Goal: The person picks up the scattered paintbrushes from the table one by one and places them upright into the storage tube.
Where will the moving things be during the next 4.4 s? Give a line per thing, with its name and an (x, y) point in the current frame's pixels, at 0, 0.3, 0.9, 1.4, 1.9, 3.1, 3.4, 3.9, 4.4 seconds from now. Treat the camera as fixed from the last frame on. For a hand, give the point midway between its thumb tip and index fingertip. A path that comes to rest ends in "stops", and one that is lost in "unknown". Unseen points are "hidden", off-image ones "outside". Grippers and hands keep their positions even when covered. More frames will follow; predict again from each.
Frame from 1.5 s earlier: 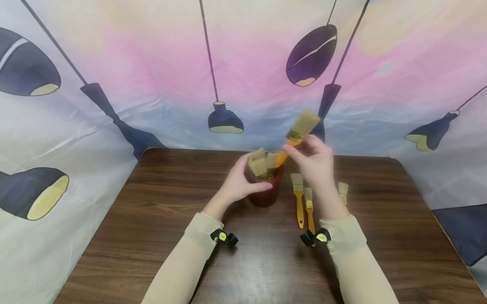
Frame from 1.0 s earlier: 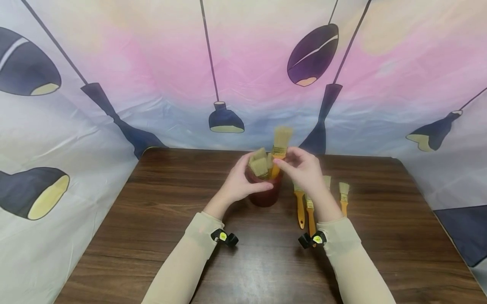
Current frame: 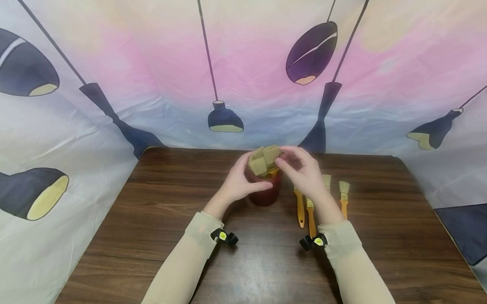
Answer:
small paintbrush with yellow handle: (344, 203) (344, 203) (344, 203) (344, 203) (348, 209) (350, 199) (351, 193) (329, 170) (295, 146)
right hand: (272, 155) (272, 158) (290, 163) (337, 183) (338, 196) (340, 196) (340, 190) (318, 171) (287, 148)

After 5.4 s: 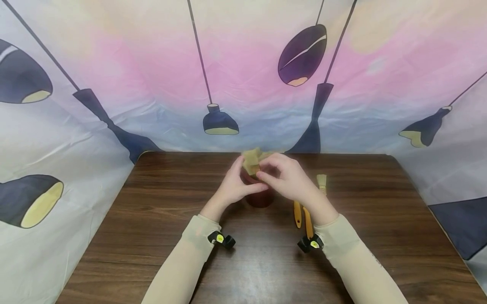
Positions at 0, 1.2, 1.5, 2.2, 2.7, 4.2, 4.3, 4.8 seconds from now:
small paintbrush with yellow handle: (323, 186) (323, 186) (323, 186) (325, 200) (327, 199) (330, 178) (328, 177) (304, 146)
right hand: (251, 171) (290, 169) (310, 178) (319, 189) (320, 195) (322, 179) (319, 177) (294, 153)

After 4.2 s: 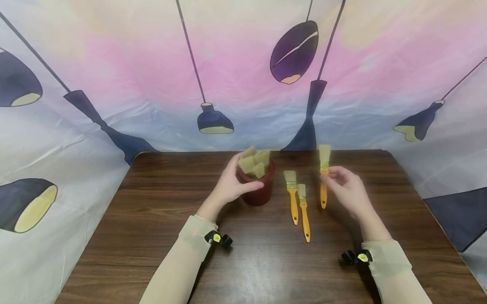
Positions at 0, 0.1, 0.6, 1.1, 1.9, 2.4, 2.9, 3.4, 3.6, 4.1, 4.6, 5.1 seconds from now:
small paintbrush with yellow handle: (324, 176) (321, 174) (298, 144) (277, 143) (264, 165) stops
small paintbrush with yellow handle: (304, 212) (304, 212) (304, 212) (304, 212) (304, 212) (304, 212) (304, 212) (304, 212) (304, 212) (305, 213) (316, 207) (318, 207)
right hand: (317, 176) (314, 175) (289, 151) (269, 149) (263, 157) (277, 161) (298, 174) (303, 190) (300, 196) (300, 203) (309, 204) (309, 204)

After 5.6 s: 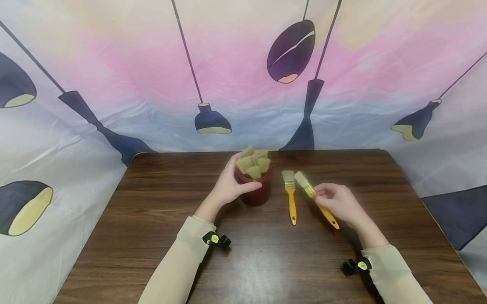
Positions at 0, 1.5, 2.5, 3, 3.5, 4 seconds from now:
small paintbrush with yellow handle: (317, 199) (266, 133) (254, 163) hidden hidden hidden
right hand: (309, 196) (261, 135) (243, 157) (268, 158) (289, 179) (287, 189)

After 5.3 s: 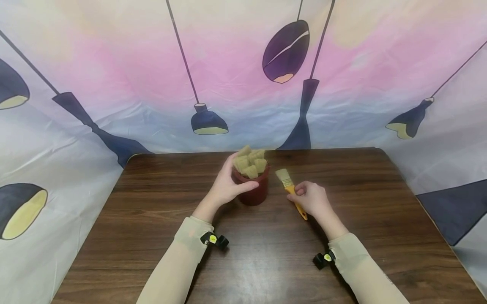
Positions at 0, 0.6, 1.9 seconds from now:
medium paintbrush with yellow handle: (292, 194) (295, 180) (279, 145)
right hand: (286, 194) (290, 182) (266, 146)

